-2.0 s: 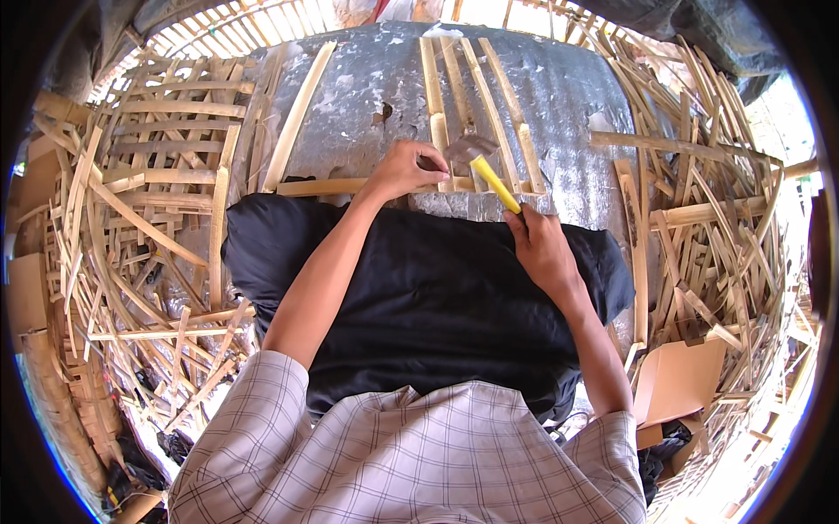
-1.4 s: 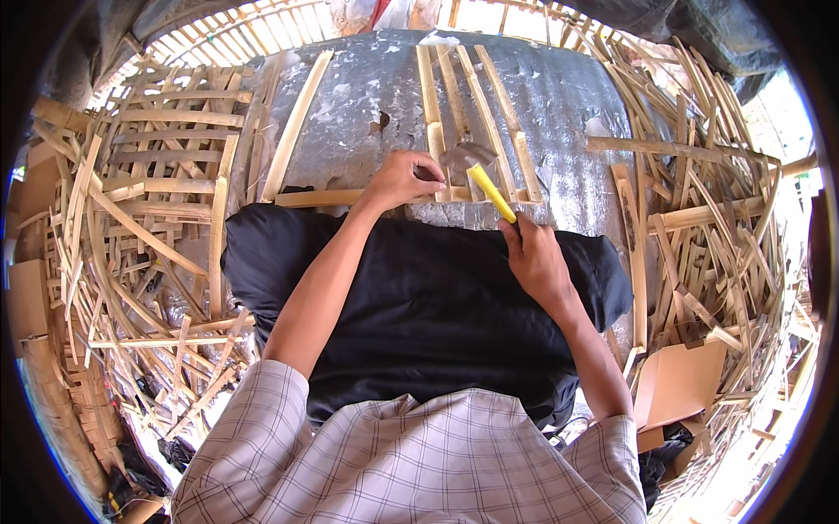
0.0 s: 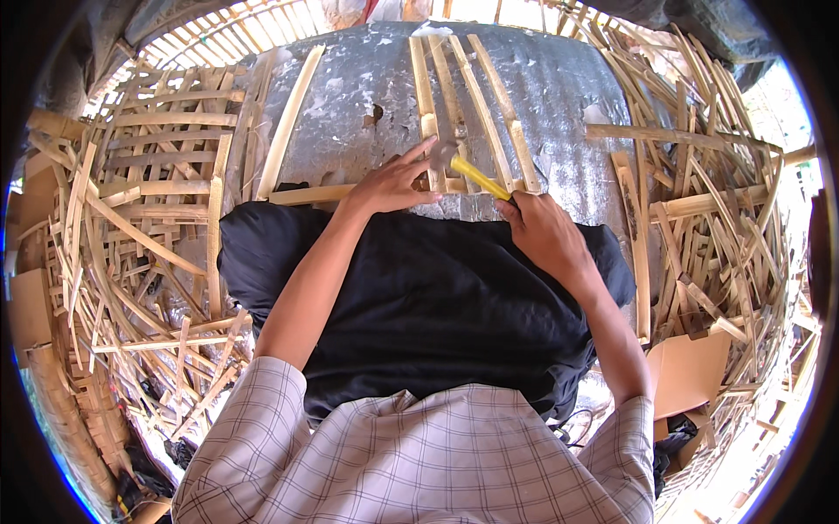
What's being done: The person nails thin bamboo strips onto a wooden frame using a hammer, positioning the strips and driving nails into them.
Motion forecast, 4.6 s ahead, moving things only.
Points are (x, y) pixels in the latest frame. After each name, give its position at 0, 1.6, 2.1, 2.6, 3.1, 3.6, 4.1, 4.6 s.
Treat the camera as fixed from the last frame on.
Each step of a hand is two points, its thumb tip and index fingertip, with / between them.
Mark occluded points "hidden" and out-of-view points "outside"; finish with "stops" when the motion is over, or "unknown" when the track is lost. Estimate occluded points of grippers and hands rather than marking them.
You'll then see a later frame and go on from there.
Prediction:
claw hammer with yellow handle: (477, 177) (477, 174) (483, 173) (480, 171) (478, 182) (487, 159) (473, 175) (474, 185)

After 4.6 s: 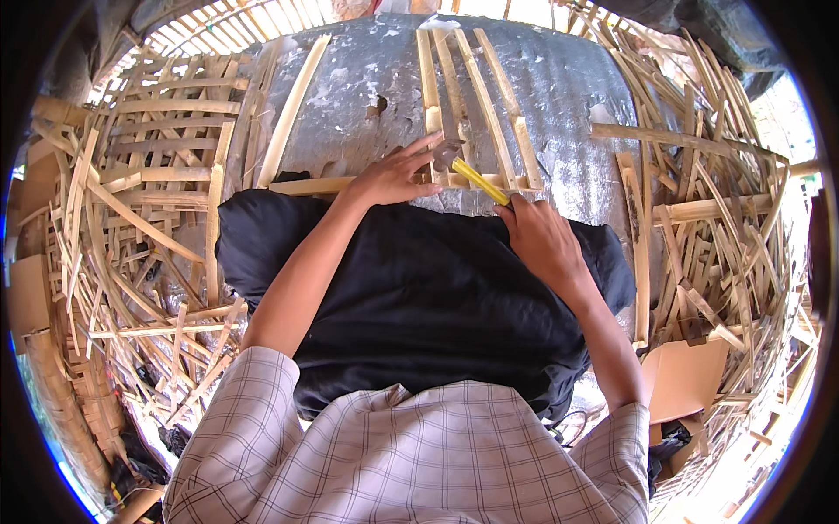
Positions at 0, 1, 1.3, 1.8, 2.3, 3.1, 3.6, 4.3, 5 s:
claw hammer with yellow handle: (477, 179) (471, 187) (472, 190) (480, 175) (484, 172) (483, 173) (503, 156) (486, 154) (495, 146)
left hand: (437, 190)/(447, 147) (441, 191)/(450, 149) (444, 190)/(448, 152) (450, 180)/(442, 151) (439, 174)/(449, 151) (438, 166)/(444, 150) (438, 195)/(442, 146) (418, 221)/(442, 154) (419, 221)/(444, 151)
right hand: (502, 203)/(519, 205) (496, 216)/(515, 215) (490, 219)/(509, 222) (492, 210)/(507, 225) (494, 208)/(508, 224) (492, 211)/(506, 225) (512, 201)/(525, 210) (506, 193)/(523, 200) (506, 194)/(522, 202)

